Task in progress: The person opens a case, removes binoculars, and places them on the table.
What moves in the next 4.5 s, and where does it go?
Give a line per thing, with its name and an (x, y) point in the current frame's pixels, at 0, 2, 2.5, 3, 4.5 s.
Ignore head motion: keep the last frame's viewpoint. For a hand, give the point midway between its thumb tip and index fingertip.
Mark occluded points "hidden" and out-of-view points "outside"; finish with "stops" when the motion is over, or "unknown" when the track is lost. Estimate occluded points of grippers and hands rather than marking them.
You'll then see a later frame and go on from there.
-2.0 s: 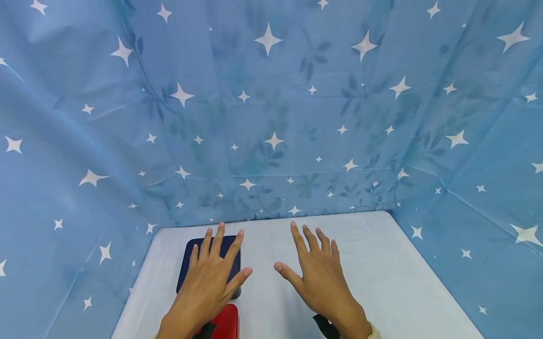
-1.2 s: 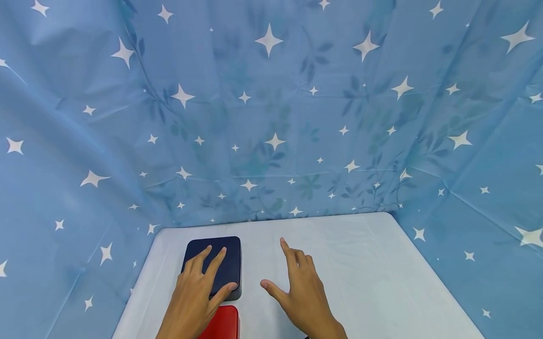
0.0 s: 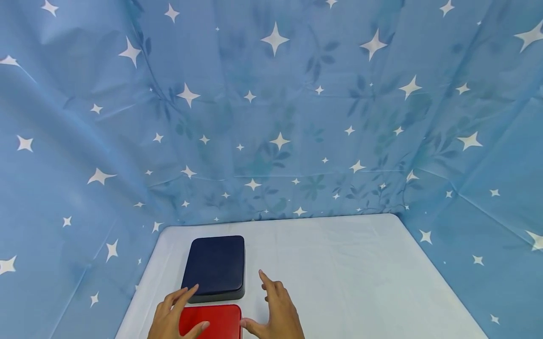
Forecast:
red tin lid: (212, 325) (203, 324) (202, 321) (209, 315) (254, 307)
left hand: (205, 311) (184, 335) (182, 336) (189, 322) (240, 311)
right hand: (252, 299) (238, 326) (237, 323) (245, 314) (290, 311)

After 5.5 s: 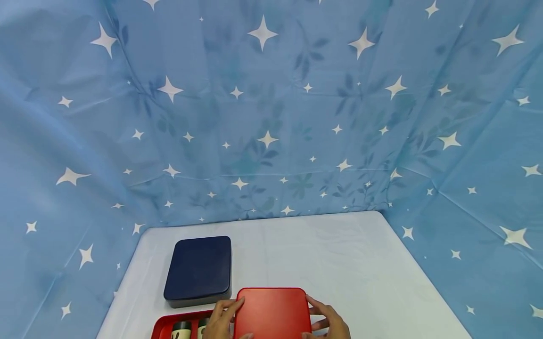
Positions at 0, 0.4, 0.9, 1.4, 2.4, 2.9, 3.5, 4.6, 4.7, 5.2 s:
red tin lid: (272, 317) (280, 317) (289, 317) (292, 319) (289, 320) (288, 321) (291, 322) (287, 323) stops
left hand: (254, 317) (261, 317) (270, 318) (271, 317) (271, 325) (270, 326) (272, 323) (259, 326) (256, 324) (240, 324)
right hand: (306, 314) (314, 315) (319, 317) (321, 322) (319, 329) (317, 331) (319, 328) (289, 313) (286, 313) (264, 315)

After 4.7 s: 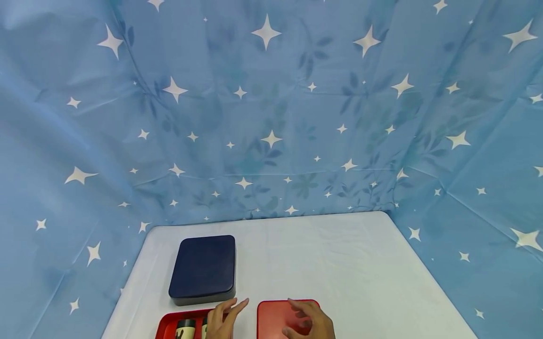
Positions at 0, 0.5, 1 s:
left hand: (258, 323) (243, 323) (227, 325)
right hand: (289, 313) (267, 315) (248, 317)

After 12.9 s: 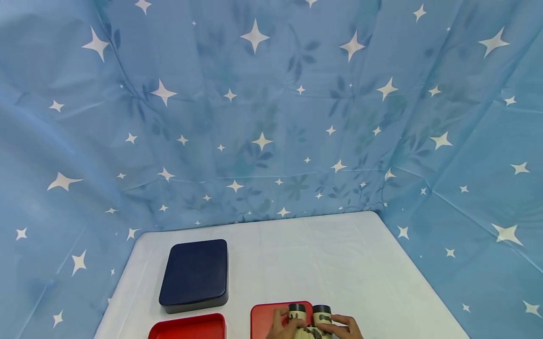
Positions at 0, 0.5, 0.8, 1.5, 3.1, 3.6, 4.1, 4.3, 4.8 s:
camouflage binoculars: (310, 329) (315, 327) (320, 326) (330, 324) (354, 323) stops
right hand: (321, 336) (329, 337) (337, 336) (347, 338) outside unknown

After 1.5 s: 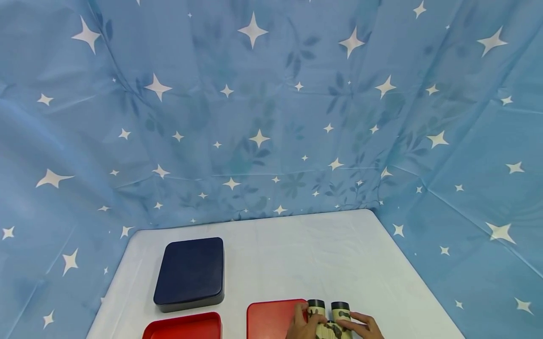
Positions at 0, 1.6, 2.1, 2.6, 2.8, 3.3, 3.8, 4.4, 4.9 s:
camouflage binoculars: (329, 326) (353, 323) stops
left hand: (322, 314) (349, 318) (347, 314) (356, 320) (357, 320) (332, 300) (289, 286) (257, 281) (237, 279)
right hand: (343, 336) (364, 338) unknown

